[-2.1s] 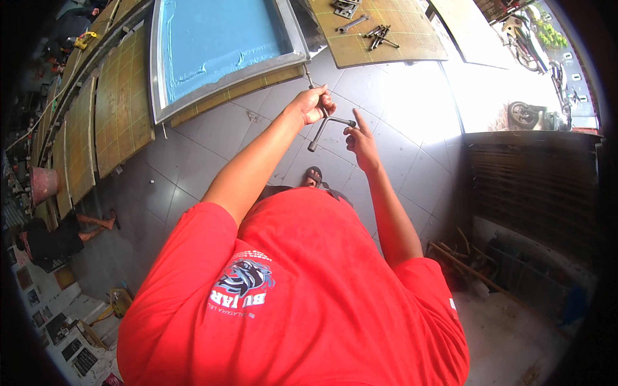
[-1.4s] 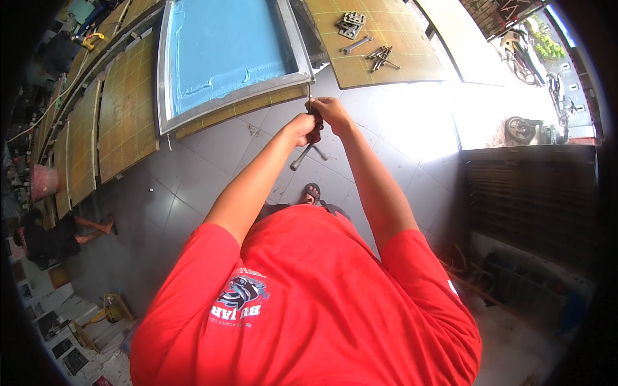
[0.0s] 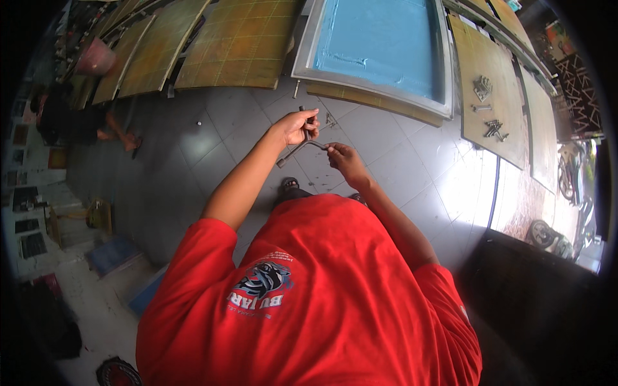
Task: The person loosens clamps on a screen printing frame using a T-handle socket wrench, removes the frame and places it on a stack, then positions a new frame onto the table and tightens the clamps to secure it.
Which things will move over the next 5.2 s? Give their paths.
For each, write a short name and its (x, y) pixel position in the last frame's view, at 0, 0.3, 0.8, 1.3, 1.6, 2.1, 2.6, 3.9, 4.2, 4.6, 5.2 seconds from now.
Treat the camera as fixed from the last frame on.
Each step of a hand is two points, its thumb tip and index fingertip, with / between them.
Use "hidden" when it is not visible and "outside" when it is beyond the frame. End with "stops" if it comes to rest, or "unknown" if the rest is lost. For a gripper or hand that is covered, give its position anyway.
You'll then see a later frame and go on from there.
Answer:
Y-shaped metal socket wrench: (307, 140) (301, 134) (300, 131) (287, 129) (290, 124) (305, 126) stops
left hand: (316, 110)/(312, 118) (309, 112)/(309, 120) (307, 108)/(307, 116) (308, 100)/(304, 108) (308, 100)/(302, 109) (311, 102)/(308, 109) (312, 101)/(308, 107) (314, 97)/(309, 103) (313, 95)/(306, 101) (313, 94)/(306, 100) (308, 102)/(308, 108)
right hand: (330, 149)/(324, 147) (320, 145)/(318, 144) (316, 140)/(315, 139) (280, 142)/(282, 124) (260, 145)/(266, 126) (296, 149)/(315, 135) (291, 153)/(309, 134) (296, 151)/(311, 136) (271, 156)/(277, 132) (285, 137)/(277, 135) (281, 143)/(285, 141)

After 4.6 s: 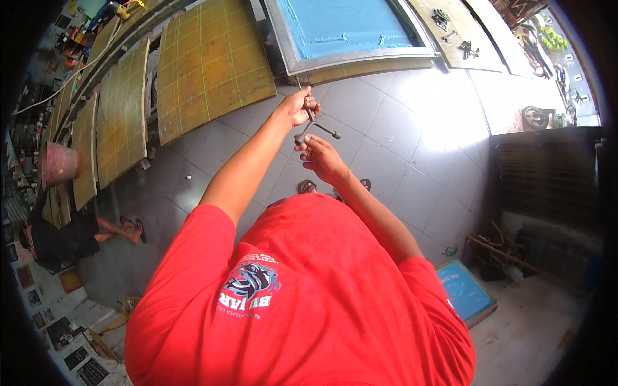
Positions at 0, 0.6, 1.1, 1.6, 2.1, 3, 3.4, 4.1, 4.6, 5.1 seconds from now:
right hand: (310, 136)/(298, 139) (307, 144)/(309, 141) (322, 143)/(323, 119) (321, 153)/(317, 125) (316, 156)/(314, 124) (295, 148)/(289, 137) (302, 152)/(305, 136) (317, 150)/(318, 130) (317, 149)/(318, 129) (325, 125)/(319, 113)

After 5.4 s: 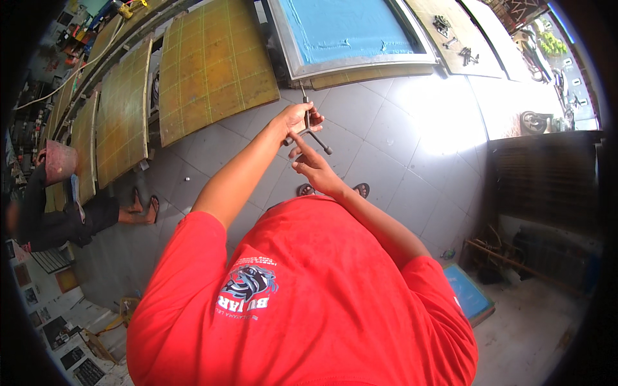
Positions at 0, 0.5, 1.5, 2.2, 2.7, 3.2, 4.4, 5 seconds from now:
Y-shaped metal socket wrench: (308, 129) (318, 126) (320, 129) (307, 128) (317, 129) (316, 130) (322, 129) (312, 130)
right hand: (294, 166)/(293, 135) (313, 150)/(322, 130) (310, 158)/(303, 145) (306, 147)/(305, 127) (312, 154)/(321, 132) (304, 166)/(301, 143) (348, 126)/(341, 121) (314, 156)/(309, 149)

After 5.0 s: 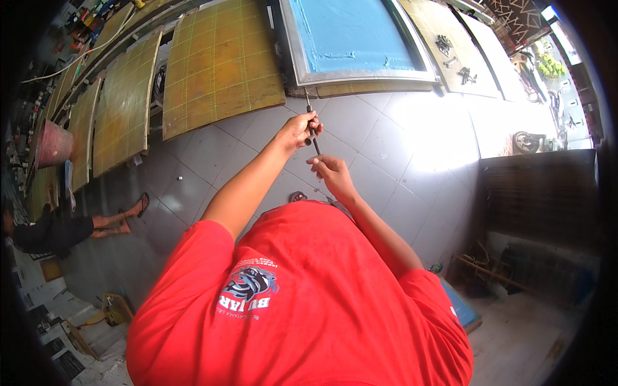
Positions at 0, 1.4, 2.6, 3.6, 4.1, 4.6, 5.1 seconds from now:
right hand: (314, 161)/(309, 154) (323, 162)/(328, 143) (292, 162)/(285, 155) (309, 163)/(306, 141) (311, 154)/(314, 145) (341, 146)/(334, 137) (292, 168)/(290, 148)

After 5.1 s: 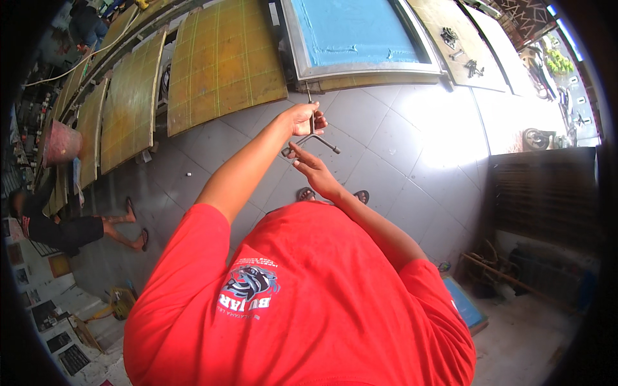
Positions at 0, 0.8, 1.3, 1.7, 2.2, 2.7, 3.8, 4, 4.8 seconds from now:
Y-shaped metal socket wrench: (312, 134) (320, 133) (322, 131) (318, 133) (324, 133) (319, 134) (304, 137) (303, 149) (308, 173)
long metal bolt: (309, 94) (308, 91) (307, 91) (311, 93) (309, 93) (308, 93) (305, 89) (317, 100) (460, 95)
left hand: (319, 104)/(321, 114) (320, 99)/(318, 106) (318, 96)/(316, 103) (322, 107)/(322, 114) (320, 108)/(323, 114) (321, 105)/(320, 109) (306, 92)/(314, 105) (315, 105)/(322, 121) (307, 140)/(304, 154)
right hand: (296, 163)/(293, 143) (304, 166)/(295, 153) (333, 147)/(332, 128) (314, 152)/(306, 138) (312, 163)/(312, 148) (305, 174)/(296, 152) (347, 92)/(344, 97) (325, 100)/(322, 108) (467, 84)/(462, 87)

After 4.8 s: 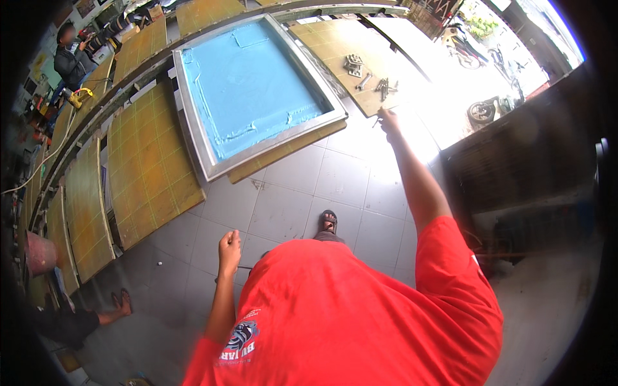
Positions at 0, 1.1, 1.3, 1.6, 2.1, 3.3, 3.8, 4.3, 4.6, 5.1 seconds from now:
Y-shaped metal socket wrench: (238, 267) (323, 158) (349, 105) (379, 72) (394, 65) (401, 74) stops
aluminium screen printing frame with light blue mesh: (251, 87) (251, 87) (251, 87) (251, 87) (251, 87) (244, 90) (306, 63) (443, 236) (427, 292) (443, 304)
left hand: (235, 230)/(237, 243) (298, 130)/(305, 136) (289, 132)/(278, 126) (208, 201)/(204, 202) (222, 235)/(223, 236) (188, 154)/(192, 169) (162, 136)/(178, 132) (345, 149)/(354, 140) (417, 231)/(411, 232) (464, 241)/(450, 252)
right hand: (380, 108)/(377, 112) (321, 173)/(315, 174) (352, 124)/(346, 125) (380, 75)/(377, 82) (394, 69)/(390, 75) (327, 93)/(329, 105) (398, 177)/(392, 167) (401, 342)/(397, 331) (372, 336)/(390, 336) (421, 324)/(427, 325)

